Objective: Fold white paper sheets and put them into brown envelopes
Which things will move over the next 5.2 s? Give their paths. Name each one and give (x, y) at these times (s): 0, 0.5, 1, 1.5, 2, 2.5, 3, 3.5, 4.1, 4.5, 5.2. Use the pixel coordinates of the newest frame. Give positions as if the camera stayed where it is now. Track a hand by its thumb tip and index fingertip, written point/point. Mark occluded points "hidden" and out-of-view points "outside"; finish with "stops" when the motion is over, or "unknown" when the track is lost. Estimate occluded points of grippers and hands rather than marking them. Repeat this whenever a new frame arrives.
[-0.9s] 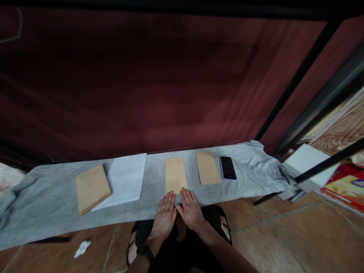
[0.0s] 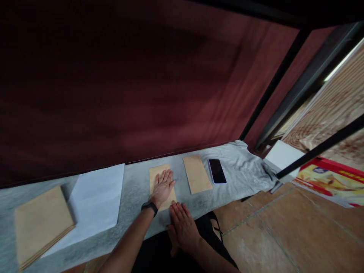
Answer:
left hand: (173, 182)/(173, 173) (169, 184)/(170, 176) (162, 226)/(166, 208) (165, 228)/(160, 210) (163, 228)/(166, 210) (170, 230)/(169, 209) (170, 231)/(168, 209) (164, 230)/(161, 210) (166, 226)/(163, 209) (166, 224)/(167, 209) (168, 225)/(168, 206)
right hand: (169, 227)/(169, 208) (169, 226)/(169, 208) (164, 225)/(163, 209) (173, 224)/(173, 208) (165, 225)/(165, 209) (168, 224)/(169, 208) (168, 225)/(168, 209) (169, 219)/(168, 204) (167, 201)/(164, 191) (159, 203)/(152, 196) (159, 180)/(156, 173)

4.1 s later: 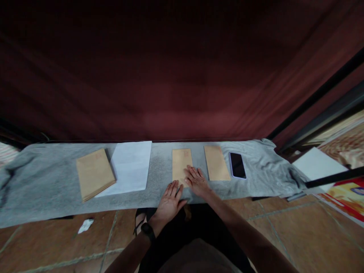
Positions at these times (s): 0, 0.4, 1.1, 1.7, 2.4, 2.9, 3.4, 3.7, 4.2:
right hand: (187, 180)/(185, 171) (180, 180)/(175, 173) (181, 161)/(178, 154) (184, 170)/(184, 161) (189, 197)/(189, 184) (192, 198)/(192, 185) stops

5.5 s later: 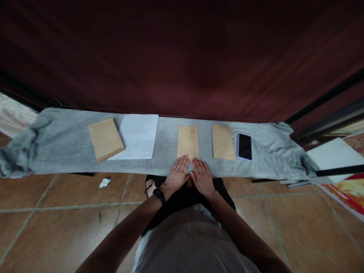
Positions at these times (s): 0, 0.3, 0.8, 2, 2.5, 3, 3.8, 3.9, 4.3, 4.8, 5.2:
brown envelope: (188, 143) (189, 142) (189, 143) (197, 145) (191, 146) (191, 147) (190, 144) (189, 145) (190, 147) (191, 146) (206, 143)
left hand: (190, 175)/(191, 161) (188, 175)/(185, 160) (188, 169)/(188, 159) (189, 160)/(185, 151) (185, 158)/(185, 151) (191, 141)/(189, 133) (194, 174)/(199, 164) (194, 173)/(200, 164) (184, 168)/(186, 160) (185, 160)/(180, 155) (201, 161)/(197, 158)
right hand: (193, 173)/(193, 162) (194, 172)/(195, 161) (191, 172)/(192, 161) (197, 159)/(192, 163) (193, 175)/(191, 163) (191, 176)/(189, 164) (198, 157)/(195, 149) (196, 150)/(194, 142) (201, 152)/(201, 147) (200, 159)/(203, 160) (219, 155)/(221, 156)

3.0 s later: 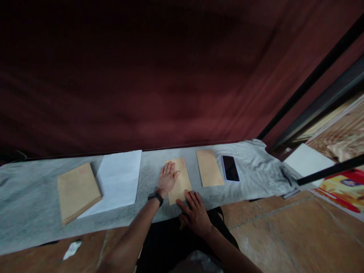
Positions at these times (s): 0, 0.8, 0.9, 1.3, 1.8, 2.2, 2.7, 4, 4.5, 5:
brown envelope: (179, 180) (177, 177) (176, 177) (177, 180) (178, 179) (191, 173) (208, 166) stops
left hand: (177, 173)/(174, 164) (184, 213)/(188, 199) (184, 212)/(189, 198) (172, 208)/(174, 197) (172, 197)/(167, 192) (189, 196)/(185, 192) (207, 185)/(206, 184) (204, 191)/(204, 186) (151, 197)/(144, 188) (127, 213)/(133, 202)
right hand: (182, 216)/(178, 202) (186, 190)/(182, 182) (183, 183)/(181, 174) (189, 183)/(188, 177) (189, 192)/(192, 192) (205, 186)/(208, 185) (222, 183)/(221, 185) (213, 186)/(213, 185) (211, 193)/(209, 190) (210, 194)/(207, 191)

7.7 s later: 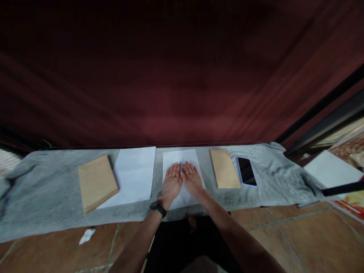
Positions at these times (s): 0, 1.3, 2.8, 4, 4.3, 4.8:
left hand: (179, 177)/(179, 166) (168, 177)/(166, 171) (171, 211)/(179, 199) (168, 196)/(169, 196) (167, 187)/(166, 194) (167, 176)/(166, 182)
right hand: (183, 174)/(184, 166) (199, 170)/(199, 167) (198, 211)/(192, 197) (204, 193)/(201, 190) (202, 183)/(201, 184) (199, 175)/(202, 177)

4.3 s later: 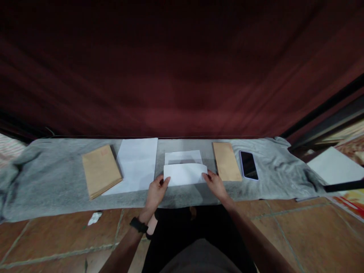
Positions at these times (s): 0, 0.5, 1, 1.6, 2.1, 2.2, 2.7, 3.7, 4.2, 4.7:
left hand: (169, 178)/(167, 184) (169, 167)/(168, 173) (169, 162)/(167, 166) (169, 163)/(166, 164) (172, 163)/(170, 159) (181, 166)/(180, 158) (182, 168)/(182, 159) (179, 164)/(177, 155) (175, 168)/(172, 158) (183, 177)/(183, 166)
right hand: (204, 174)/(203, 176) (201, 166)/(203, 169) (200, 161)/(204, 162) (188, 166)/(189, 157) (187, 169)/(188, 160) (188, 169)/(189, 160) (184, 162)/(185, 155) (188, 162)/(191, 153) (192, 165)/(196, 156) (185, 173)/(185, 164)

